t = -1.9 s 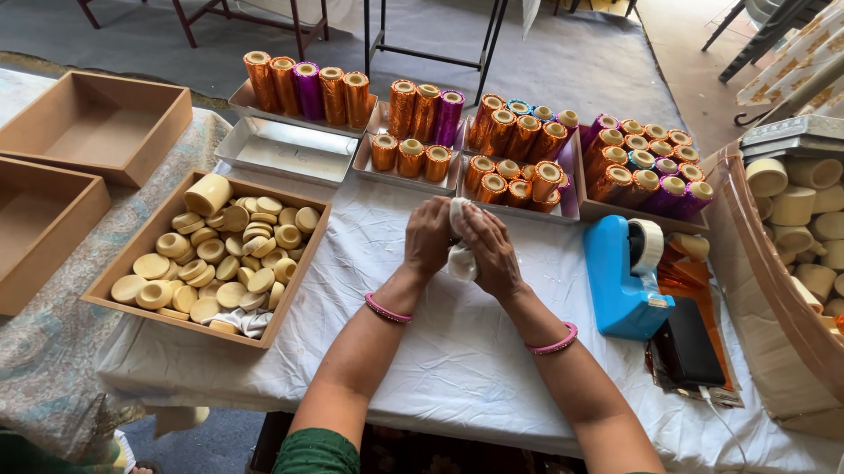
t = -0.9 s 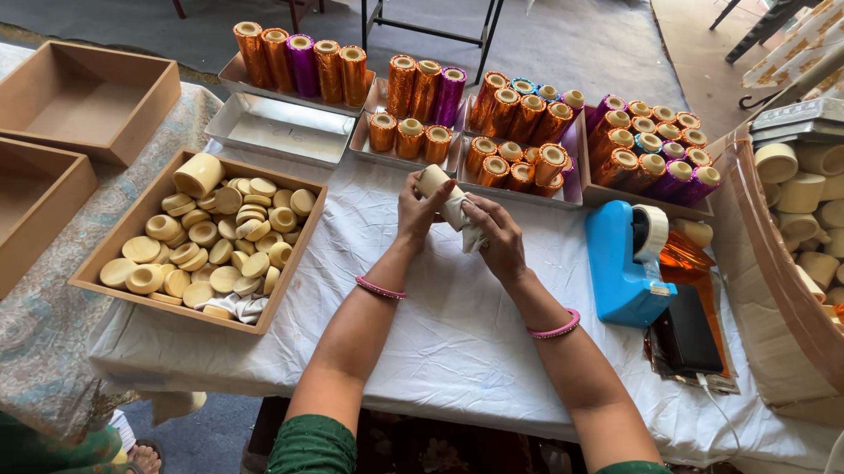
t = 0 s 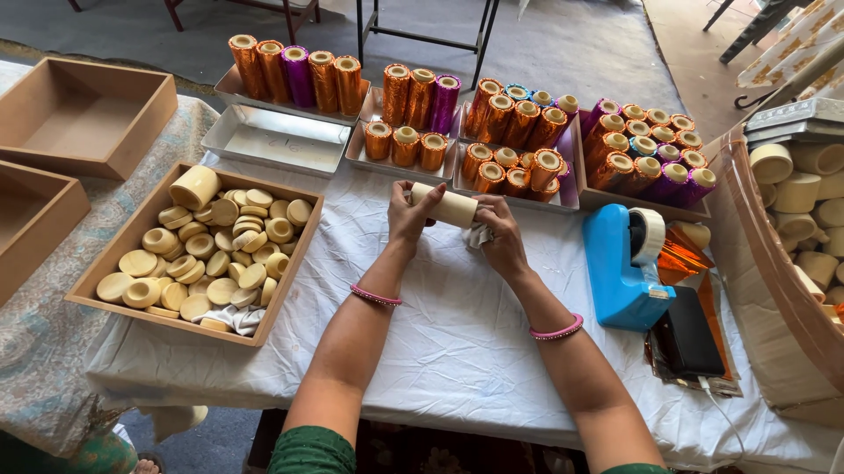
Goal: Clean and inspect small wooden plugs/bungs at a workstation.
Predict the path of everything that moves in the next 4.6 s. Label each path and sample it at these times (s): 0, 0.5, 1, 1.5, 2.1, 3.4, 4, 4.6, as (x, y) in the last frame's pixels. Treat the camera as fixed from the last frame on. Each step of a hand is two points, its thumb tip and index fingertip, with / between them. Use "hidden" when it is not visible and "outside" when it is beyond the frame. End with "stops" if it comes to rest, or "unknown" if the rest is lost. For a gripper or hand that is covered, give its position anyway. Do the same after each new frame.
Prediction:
pale wooden cylinder: (444, 205) (445, 213) (449, 215) (450, 217) (445, 204) (448, 223) (483, 231) (450, 202)
white wiping cloth: (480, 234) (468, 219) (476, 226) (474, 246) (481, 234) (469, 245) (520, 210) (473, 228)
left hand: (443, 188)/(418, 185) (449, 192)/(441, 199) (442, 187)/(439, 193) (431, 188)/(433, 192) (432, 185)/(419, 187) (437, 197)/(439, 200) (488, 246)/(474, 222) (470, 215)/(440, 174)
right hand: (473, 230)/(468, 217) (471, 231)/(462, 210) (476, 222)/(474, 198) (475, 220)/(461, 213) (476, 220)/(478, 199) (457, 240)/(453, 226) (516, 201)/(515, 197) (464, 240)/(470, 218)

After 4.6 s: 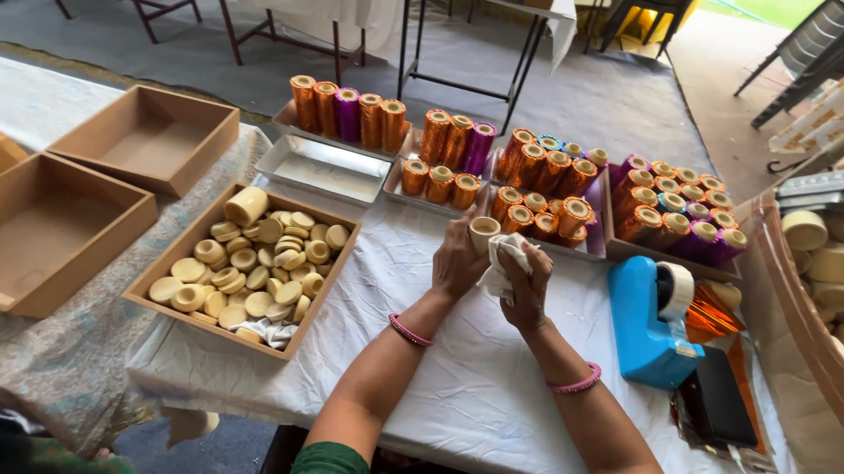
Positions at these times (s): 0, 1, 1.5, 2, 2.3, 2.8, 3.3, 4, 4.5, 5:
pale wooden cylinder: (483, 236) (485, 256) (478, 255) (468, 240) (479, 244) (473, 241) (466, 234) (482, 238) (494, 249) (490, 247)
white wiping cloth: (504, 262) (515, 251) (500, 230) (477, 264) (478, 268) (463, 268) (463, 266) (473, 254) (475, 282) (500, 268)
left hand: (501, 249)/(476, 209) (496, 244)/(494, 232) (469, 225)/(486, 225) (454, 216)/(462, 216) (469, 223)/(477, 223) (455, 221)/(467, 219) (446, 217)/(460, 215) (465, 222)/(480, 220) (480, 230)/(491, 226) (478, 223)/(493, 226)
right hand: (494, 273)/(503, 252) (508, 256)/(521, 236) (479, 278)/(500, 229) (471, 286)/(480, 283) (481, 284)/(488, 277) (465, 289)/(460, 280) (463, 284)/(459, 263) (472, 271)/(473, 261) (475, 285)/(471, 271) (501, 258)/(502, 245)

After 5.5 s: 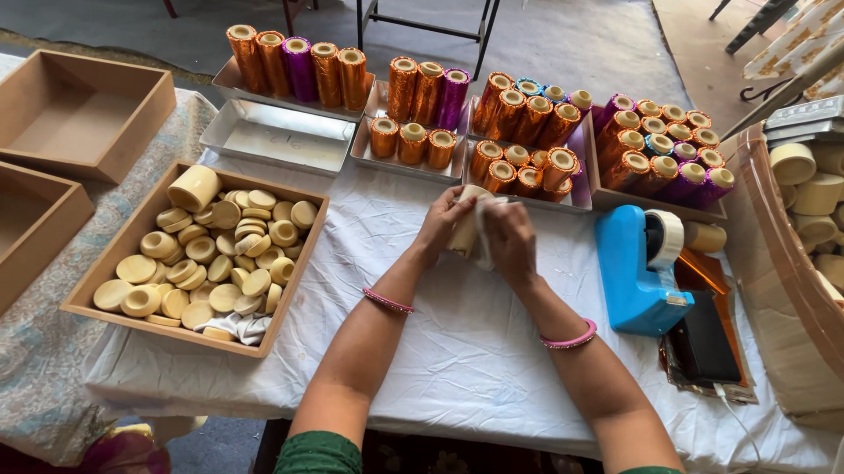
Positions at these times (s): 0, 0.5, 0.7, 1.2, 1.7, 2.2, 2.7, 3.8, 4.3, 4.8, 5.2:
pale wooden cylinder: (467, 219) (459, 210) (462, 205) (465, 226) (459, 232) (448, 209) (446, 208) (453, 225) (445, 225) (446, 216) (442, 201)
white wiping cloth: (485, 230) (470, 237) (455, 240) (487, 230) (468, 235) (447, 234) (450, 229) (474, 217) (470, 213) (463, 217) (456, 220)
left hand: (471, 196)/(474, 187) (457, 189)/(461, 184) (455, 191)/(454, 181) (476, 210)/(480, 199) (462, 205)/(473, 202) (431, 188)/(444, 189) (426, 188)/(433, 186) (448, 196)/(464, 201) (450, 202)/(461, 197) (443, 196)/(456, 198) (424, 182)/(446, 180)
right hand: (488, 215)/(493, 199) (469, 226)/(467, 209) (452, 243)/(447, 229) (496, 212)/(502, 203) (463, 236)/(464, 227) (444, 253)/(438, 240) (452, 247)/(442, 231) (473, 225)/(468, 203) (470, 221)/(467, 197) (460, 232)/(443, 218) (455, 239)/(438, 228)

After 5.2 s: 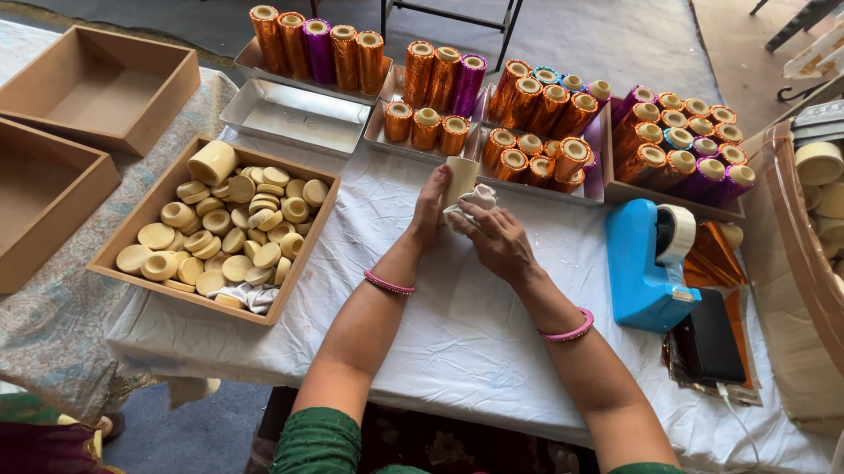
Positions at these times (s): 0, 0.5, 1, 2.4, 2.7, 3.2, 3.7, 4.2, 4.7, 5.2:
pale wooden cylinder: (459, 186) (471, 182) (475, 205) (478, 189) (480, 198) (476, 197) stops
white wiping cloth: (472, 204) (472, 210) (516, 207) (507, 209) (501, 206) (494, 197) (500, 195) (490, 202) (495, 195) (501, 193)
left hand: (442, 166)/(464, 166) (458, 169)/(479, 173) (470, 180)/(482, 167) (490, 203)/(458, 166) (480, 217)/(481, 178) (474, 206)/(480, 177) (470, 204)/(477, 175) (468, 198)/(471, 170) (473, 197)/(477, 172) (472, 199)/(477, 173)
right hand: (470, 223)/(453, 211) (476, 224)/(472, 203) (528, 193)/(528, 175) (508, 208)/(510, 182) (510, 214)/(501, 193) (494, 210)/(495, 189) stops

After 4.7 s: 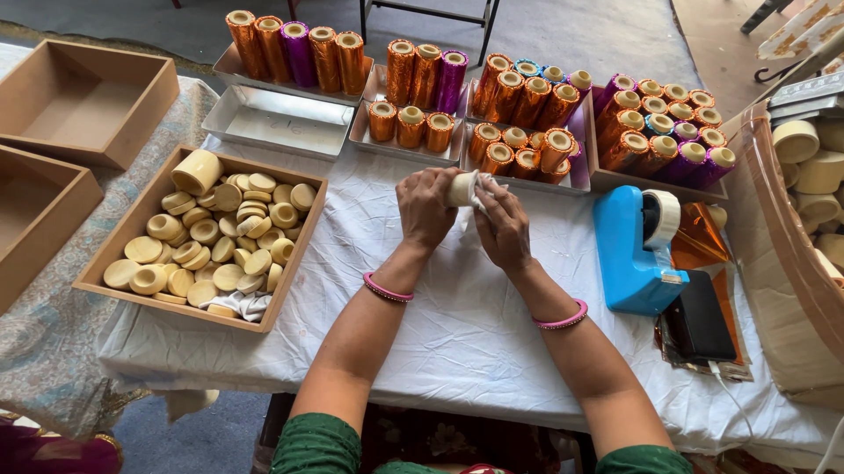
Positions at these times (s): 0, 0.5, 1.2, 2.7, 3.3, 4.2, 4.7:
white wiping cloth: (477, 194) (484, 191) (484, 189) (478, 193) (474, 218) (478, 201) (474, 213)

